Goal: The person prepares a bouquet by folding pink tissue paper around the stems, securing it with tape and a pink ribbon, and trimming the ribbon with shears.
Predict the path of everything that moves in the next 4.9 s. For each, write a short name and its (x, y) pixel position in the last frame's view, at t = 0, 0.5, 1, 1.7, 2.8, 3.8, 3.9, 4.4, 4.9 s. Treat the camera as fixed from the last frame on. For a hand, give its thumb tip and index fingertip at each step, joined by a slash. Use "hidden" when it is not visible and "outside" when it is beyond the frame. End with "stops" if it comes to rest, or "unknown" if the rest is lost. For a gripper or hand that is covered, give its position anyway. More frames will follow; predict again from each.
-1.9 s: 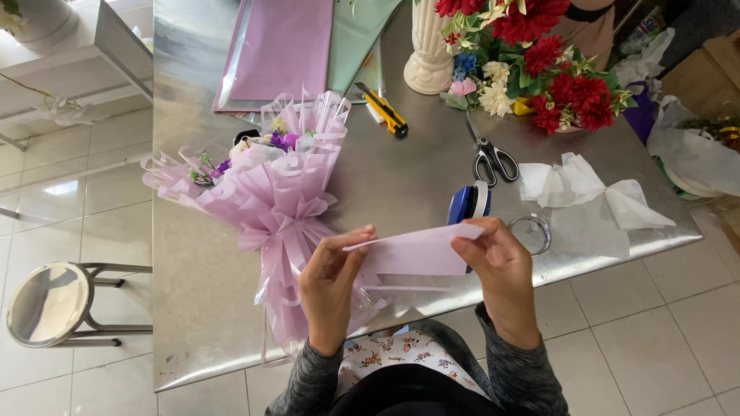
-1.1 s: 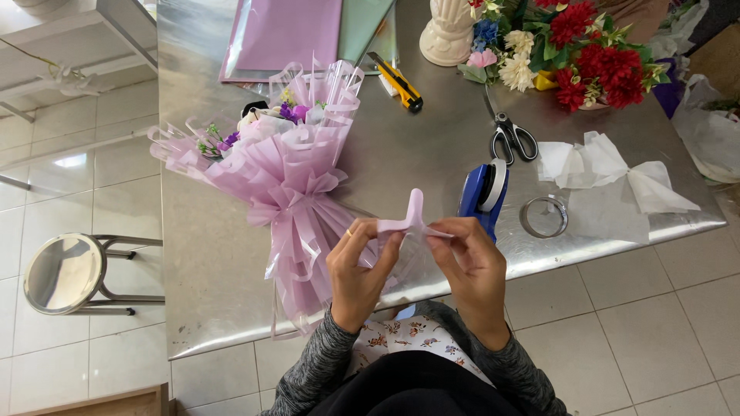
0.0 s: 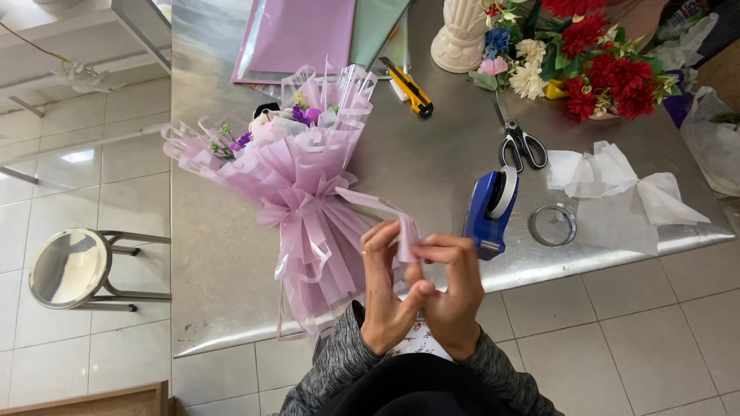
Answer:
pink wrapping paper piece: (404, 235) (418, 261) (423, 217) (419, 246) (419, 253) (419, 254) (415, 257) (412, 261) (408, 268)
left hand: (426, 287)/(399, 224) (383, 235)/(395, 230) (377, 235)/(345, 226) (374, 244)/(379, 234) (418, 268)/(414, 257) (412, 273)/(396, 249) (414, 270)/(394, 229) (409, 274)/(404, 255) (403, 260)/(393, 258)
right hand: (411, 257)/(419, 249) (455, 259)/(452, 248) (472, 225)/(482, 218) (467, 243)/(463, 229) (427, 274)/(429, 270) (426, 277)/(427, 262) (423, 278)/(427, 265) (420, 277)/(429, 253) (415, 282)/(420, 252)

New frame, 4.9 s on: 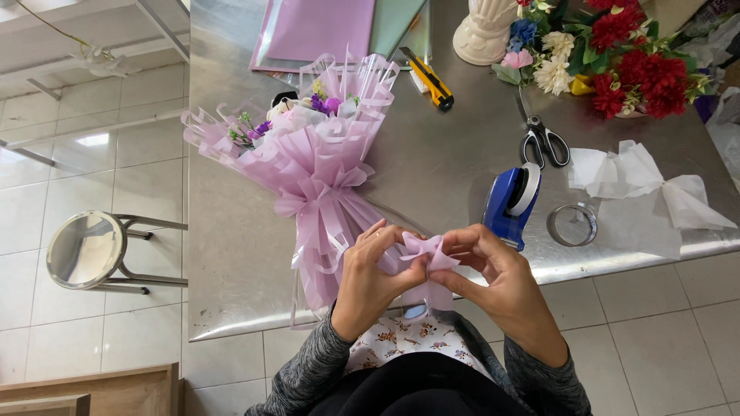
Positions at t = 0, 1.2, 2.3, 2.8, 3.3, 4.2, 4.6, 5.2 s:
pink wrapping paper piece: (429, 263) (407, 255) (400, 252) (414, 274) (406, 219) (379, 199) (386, 206) (421, 248)
left hand: (424, 256)/(413, 253) (402, 254)/(398, 246) (396, 247)/(388, 243) (423, 286)/(411, 230) (399, 198)/(394, 202) (361, 176)/(364, 179) (370, 182)/(372, 188) (425, 234)/(411, 238)
right hand: (435, 278)/(441, 248) (400, 255)/(402, 231) (404, 254)/(406, 241) (412, 252)/(414, 246) (445, 252)/(465, 172) (410, 245)/(416, 248) (424, 239)/(432, 245) (501, 236)/(502, 238)

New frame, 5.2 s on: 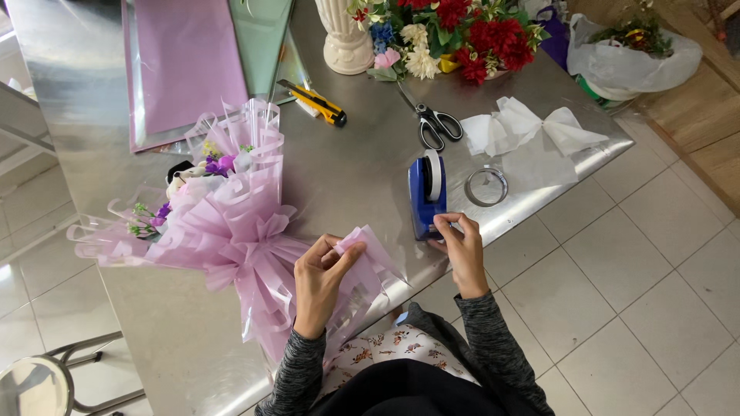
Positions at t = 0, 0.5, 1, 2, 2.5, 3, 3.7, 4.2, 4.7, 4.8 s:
pink wrapping paper piece: (367, 261) (377, 255) (377, 258) (361, 274) (345, 296) (329, 295) (318, 249) stops
strip of clear tape: hidden (445, 235) (398, 236) (356, 245) hidden hidden hidden hidden hidden hidden
left hand: (365, 247)/(355, 256) (380, 239)/(366, 247) (377, 244)/(367, 247) (359, 262)/(349, 261) (340, 279)/(328, 278) (313, 276)/(305, 269) (277, 246)/(272, 241) (291, 244)/(291, 241) (300, 246)/(288, 240) (299, 244)/(287, 239)
right hand: (436, 217)/(439, 218) (439, 239)/(448, 241) (409, 265)/(394, 208) (355, 244)/(370, 211) (333, 271)/(333, 265) (303, 268)/(308, 267) (293, 224)/(293, 222) stops

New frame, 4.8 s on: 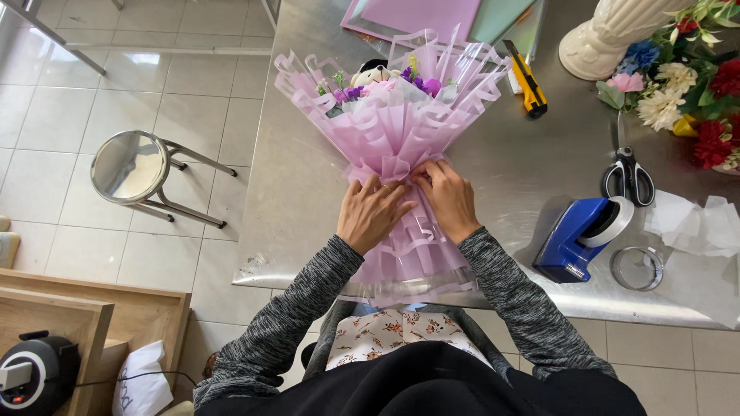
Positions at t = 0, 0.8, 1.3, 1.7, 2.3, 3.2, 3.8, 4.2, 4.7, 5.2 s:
pink wrapping paper piece: (424, 222) (430, 226) (429, 224) (433, 226) (424, 225) (442, 230) (438, 234) (438, 226) (432, 217) (432, 211)
strip of clear tape: hidden hidden hidden hidden hidden (584, 282) (551, 271) (458, 172) (431, 171) hidden
left hand: (415, 201)/(405, 189) (418, 204)/(412, 190) (425, 199)/(415, 187) (418, 208)/(414, 186) (415, 215)/(411, 185) (432, 218)/(432, 182) (430, 217)/(426, 182) (428, 213)/(426, 183) (425, 210)/(420, 182) (426, 208)/(419, 175)
right hand: (414, 180)/(417, 175) (422, 192)/(423, 183) (433, 178)/(425, 170) (422, 187)/(426, 177) (595, 270)/(609, 264) (589, 286)/(577, 286) (561, 291)/(556, 283) (454, 188)/(467, 170) (426, 177)/(440, 160) (427, 168)/(448, 148)

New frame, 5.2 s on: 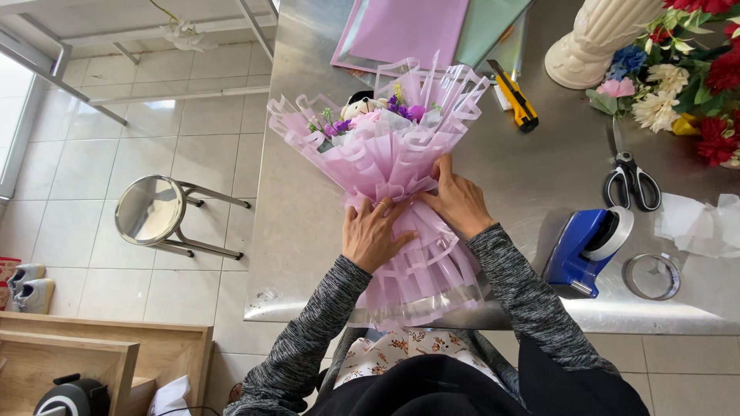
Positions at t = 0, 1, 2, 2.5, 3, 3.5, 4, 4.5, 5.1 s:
pink wrapping paper piece: (425, 237) (423, 236) (420, 243) (435, 248) (434, 248) (432, 250) (424, 242) (413, 242) (412, 252)
strip of clear tape: hidden hidden hidden hidden (589, 292) (570, 306) (410, 199) (396, 196) hidden
left hand: (418, 235)/(409, 203) (417, 235)/(410, 199) (422, 238)/(415, 204) (427, 243)/(420, 200) (428, 240)/(419, 197) (430, 240)/(419, 204) (413, 236)/(401, 207) (407, 235)/(394, 207) (406, 234)/(393, 209)
right hand: (417, 195)/(435, 174) (422, 194)/(423, 192) (433, 256)/(433, 237) (616, 304)/(637, 296) (603, 297)/(589, 297) (561, 307)/(567, 313) (410, 214)/(409, 190) (406, 194)/(399, 184) (400, 193)/(402, 169)

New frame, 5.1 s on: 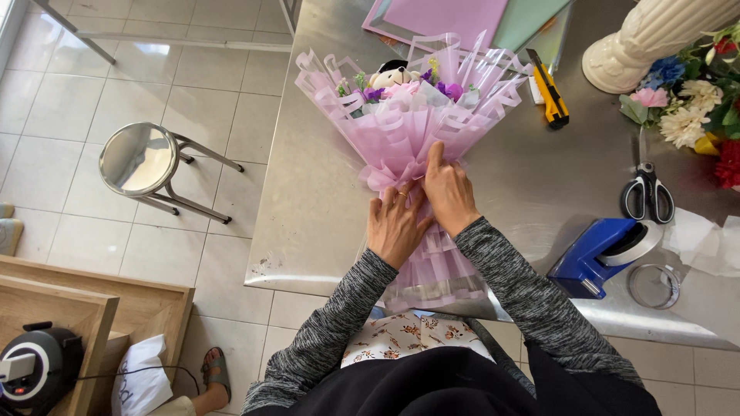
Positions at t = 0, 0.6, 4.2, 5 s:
pink ribbon roll: hidden hidden outside (563, 185)
right hand: (428, 175)/(435, 150) (447, 163)/(449, 160) outside (549, 203)/(578, 168)

